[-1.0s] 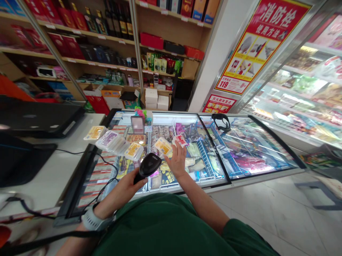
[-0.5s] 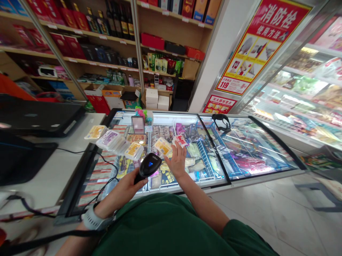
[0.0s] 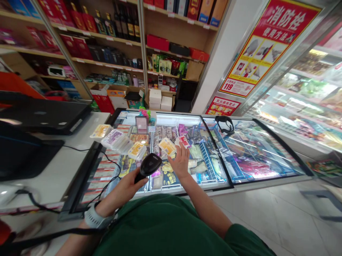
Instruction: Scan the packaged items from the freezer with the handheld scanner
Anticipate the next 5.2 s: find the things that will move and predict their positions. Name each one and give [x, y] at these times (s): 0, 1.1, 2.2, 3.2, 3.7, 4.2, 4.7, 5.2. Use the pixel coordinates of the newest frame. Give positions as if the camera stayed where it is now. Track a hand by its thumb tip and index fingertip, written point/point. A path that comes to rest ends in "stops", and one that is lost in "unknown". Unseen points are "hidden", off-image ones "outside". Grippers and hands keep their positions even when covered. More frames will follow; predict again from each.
black handheld barcode scanner: [150, 165] [134, 168] [115, 177] [113, 177] [115, 176] [128, 171] [144, 166] [146, 165]
clear pack with yellow label: [168, 147] [183, 142] stops
clear pack with yellow label: [137, 150] [137, 150] [132, 149] [139, 151] [141, 154] [149, 149] [158, 148] [159, 147]
left hand: [149, 178]/[150, 170] [135, 180]/[136, 175] [116, 188]/[119, 182] [115, 188]/[117, 183] [116, 188]/[118, 181] [129, 183]/[131, 175] [144, 179]/[145, 171] [146, 178]/[146, 172]
right hand: [169, 155]/[175, 146] [183, 145]/[189, 143] [140, 147]/[131, 143] [145, 156]/[146, 146] [144, 160]/[147, 149] [150, 158]/[157, 147] [159, 155]/[166, 145] [159, 155]/[166, 145]

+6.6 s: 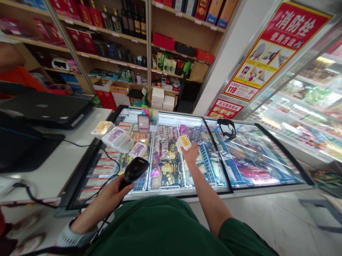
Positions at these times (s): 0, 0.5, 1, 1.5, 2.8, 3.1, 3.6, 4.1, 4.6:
black handheld barcode scanner: [135, 170] [123, 174] [109, 181] [120, 174] [150, 167] [150, 167] [151, 168] [146, 167] [138, 168]
clear pack with purple label: [138, 149] [138, 149] [138, 151] [147, 153] [165, 148] [165, 148] [165, 149] [176, 144] [186, 140]
left hand: [136, 183]/[135, 178] [124, 187]/[127, 180] [110, 195]/[113, 185] [121, 187]/[123, 179] [150, 181]/[150, 173] [150, 181]/[151, 171] [151, 182]/[152, 170] [146, 181]/[146, 174] [138, 182]/[139, 176]
right hand: [184, 147]/[194, 143] [154, 151]/[151, 141] [142, 146]/[135, 142] [149, 160]/[152, 148] [167, 156]/[174, 147] [166, 157]/[174, 148] [166, 157]/[173, 148] [176, 150]/[184, 143] [185, 146]/[194, 142]

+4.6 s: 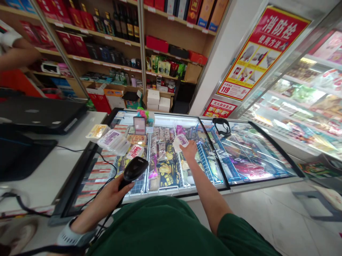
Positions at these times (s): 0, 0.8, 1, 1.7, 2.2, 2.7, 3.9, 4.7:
black handheld barcode scanner: [135, 169] [114, 179] [110, 181] [117, 176] [131, 172] [142, 171] [148, 169] [148, 169]
clear pack with red label: [136, 151] [136, 151] [135, 152] [145, 155] [160, 158] [166, 151] [166, 148] [181, 140]
left hand: [136, 183]/[136, 177] [115, 192]/[117, 187] [111, 194]/[113, 189] [120, 188]/[122, 184] [132, 187]/[133, 180] [143, 185]/[142, 178] [147, 183]/[149, 173] [148, 182]/[148, 172]
right hand: [181, 146]/[190, 141] [144, 150]/[137, 143] [138, 147]/[131, 144] [148, 162]/[151, 152] [162, 166]/[167, 155] [168, 159]/[173, 149] [168, 156]/[174, 146] [181, 146]/[189, 141]

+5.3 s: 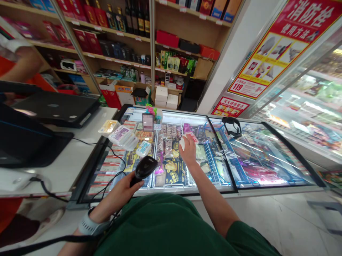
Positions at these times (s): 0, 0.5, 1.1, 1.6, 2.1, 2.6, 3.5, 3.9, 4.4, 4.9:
black handheld barcode scanner: [145, 168] [110, 181] [108, 180] [129, 170] [150, 169] [150, 169] [152, 166] [151, 165] [144, 169] [110, 180]
clear pack with blue label: [144, 148] [142, 148] [147, 149] [159, 149] [168, 147] [168, 146] [186, 140] [192, 138] stops
left hand: [145, 180]/[146, 175] [113, 193]/[114, 190] [113, 192]/[113, 189] [132, 182]/[131, 178] [148, 184]/[150, 177] [149, 183]/[152, 176] [150, 179]/[151, 172] [151, 178]/[151, 172] [143, 181]/[145, 175] [112, 192]/[114, 188]
right hand: [181, 145]/[183, 137] [152, 145]/[144, 139] [154, 152]/[152, 144] [161, 156]/[165, 147] [169, 154]/[176, 145] [168, 154]/[176, 144] unknown

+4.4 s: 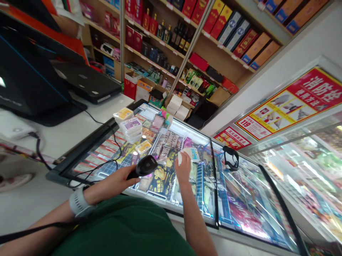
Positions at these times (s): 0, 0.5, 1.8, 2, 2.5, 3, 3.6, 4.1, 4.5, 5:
black handheld barcode scanner: [145, 166] [109, 165] [126, 162] [132, 163] [138, 167] [144, 169] [148, 170] [150, 170] [151, 169] [146, 167]
clear pack with yellow label: [144, 147] [144, 147] [157, 163] [161, 162] [166, 159] [167, 158] [168, 158] [168, 157] [168, 157] [192, 154]
left hand: [141, 178]/[143, 173] [108, 177]/[108, 174] [123, 175]/[122, 171] [129, 177]/[128, 172] [134, 183]/[134, 177] [139, 184]/[139, 178] [146, 185]/[146, 177] [146, 184]/[148, 176] [148, 184]/[148, 176] [142, 181]/[141, 175]
right hand: [178, 159]/[181, 153] [155, 151]/[151, 142] [157, 170]/[163, 160] [160, 168]/[168, 160] [163, 166]/[172, 159] [165, 165]/[174, 158] [166, 165]/[175, 158] [166, 165]/[176, 158] [166, 165]/[176, 158] [189, 159]/[198, 157]

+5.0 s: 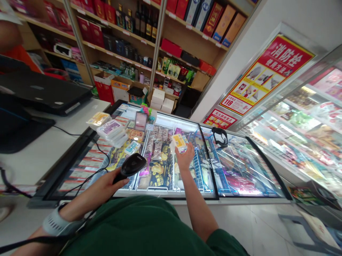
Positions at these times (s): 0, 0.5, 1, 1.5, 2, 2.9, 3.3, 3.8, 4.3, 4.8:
black handheld barcode scanner: [133, 166] [128, 166] [116, 170] [90, 180] [94, 176] [118, 165] [127, 163] [128, 163] [131, 162] [132, 163]
clear pack with blue label: [133, 147] [133, 147] [133, 147] [130, 148] [138, 148] [152, 155] [154, 147] stops
left hand: [130, 179]/[131, 175] [128, 179]/[127, 177] [116, 183]/[116, 178] [92, 192]/[94, 189] [96, 188]/[98, 184] [116, 180]/[116, 177] [124, 178]/[125, 173] [125, 179]/[127, 173] [128, 178]/[130, 171] [129, 178]/[131, 172]
right hand: [177, 147]/[186, 143] [183, 146]/[192, 144] [156, 156]/[155, 150] [138, 145]/[131, 140] [144, 154]/[144, 145] [155, 163]/[160, 154] [158, 156]/[163, 147] stops

